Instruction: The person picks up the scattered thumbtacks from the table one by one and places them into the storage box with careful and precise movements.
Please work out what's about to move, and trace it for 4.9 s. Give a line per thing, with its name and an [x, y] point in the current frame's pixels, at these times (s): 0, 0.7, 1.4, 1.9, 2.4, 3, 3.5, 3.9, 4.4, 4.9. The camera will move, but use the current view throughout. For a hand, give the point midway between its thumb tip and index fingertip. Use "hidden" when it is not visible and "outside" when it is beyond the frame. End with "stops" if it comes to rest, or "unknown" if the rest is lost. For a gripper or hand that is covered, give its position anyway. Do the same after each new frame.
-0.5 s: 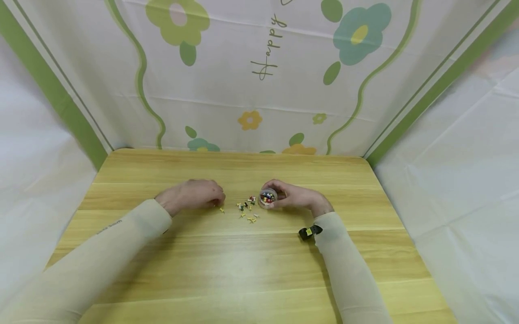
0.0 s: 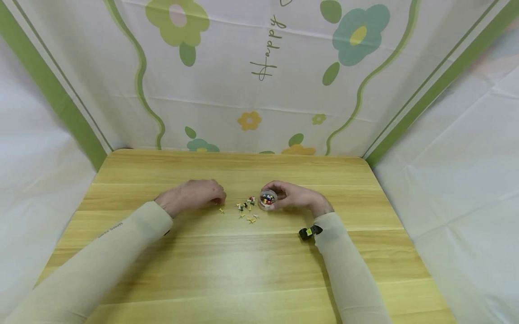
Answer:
yellow thumbtack: hidden [227, 197] [241, 195] [251, 194] hidden hidden hidden hidden hidden hidden
left hand: [216, 207] [225, 197] [236, 194] [248, 192] [258, 193] [263, 196] [247, 197] unknown

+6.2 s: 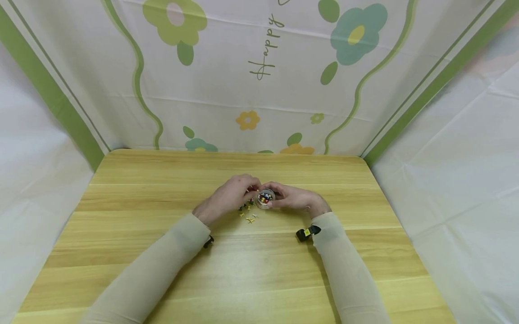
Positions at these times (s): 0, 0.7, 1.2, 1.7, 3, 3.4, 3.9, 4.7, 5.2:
left hand: [258, 194] [263, 198] [250, 199] [230, 209] [229, 209] [238, 205] [247, 202] [262, 197] [261, 199]

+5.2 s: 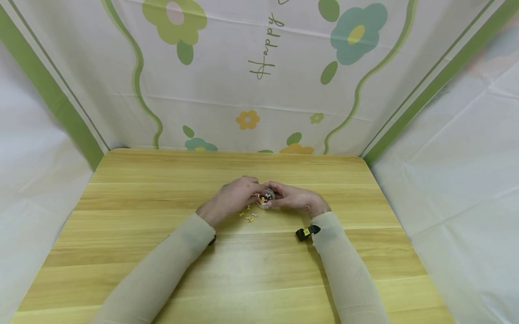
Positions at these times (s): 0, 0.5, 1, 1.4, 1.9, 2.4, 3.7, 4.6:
left hand: [260, 199] [246, 202] [240, 205] [238, 207] [237, 205] [240, 199] [261, 195] [251, 206]

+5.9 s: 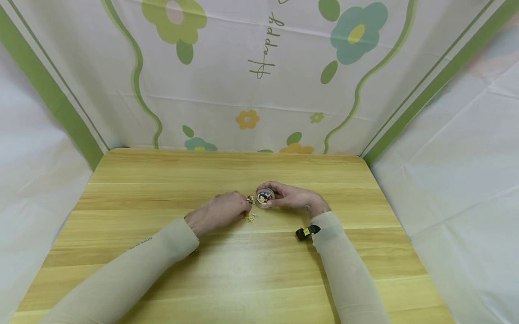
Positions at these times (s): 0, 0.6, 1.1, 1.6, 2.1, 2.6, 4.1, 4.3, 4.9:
left hand: [244, 217] [250, 207] [257, 198] [262, 196] [262, 196] [254, 197] [243, 207] [246, 205] [258, 201]

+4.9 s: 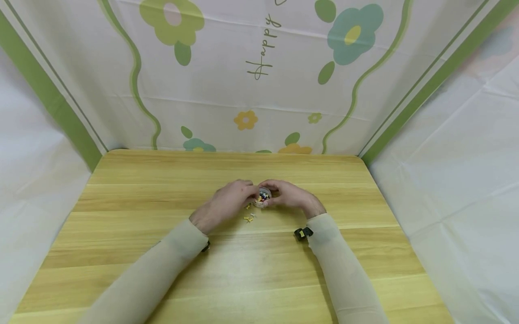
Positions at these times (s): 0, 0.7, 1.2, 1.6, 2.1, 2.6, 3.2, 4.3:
left hand: [256, 201] [261, 197] [260, 200] [259, 199] [251, 211] [246, 220] [249, 216] [258, 193]

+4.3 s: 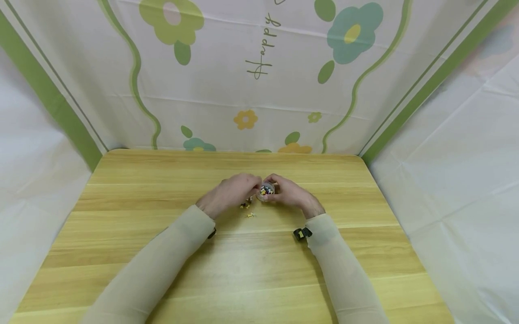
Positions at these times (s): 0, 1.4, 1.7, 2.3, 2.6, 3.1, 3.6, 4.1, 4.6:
left hand: [258, 192] [260, 196] [254, 205] unknown

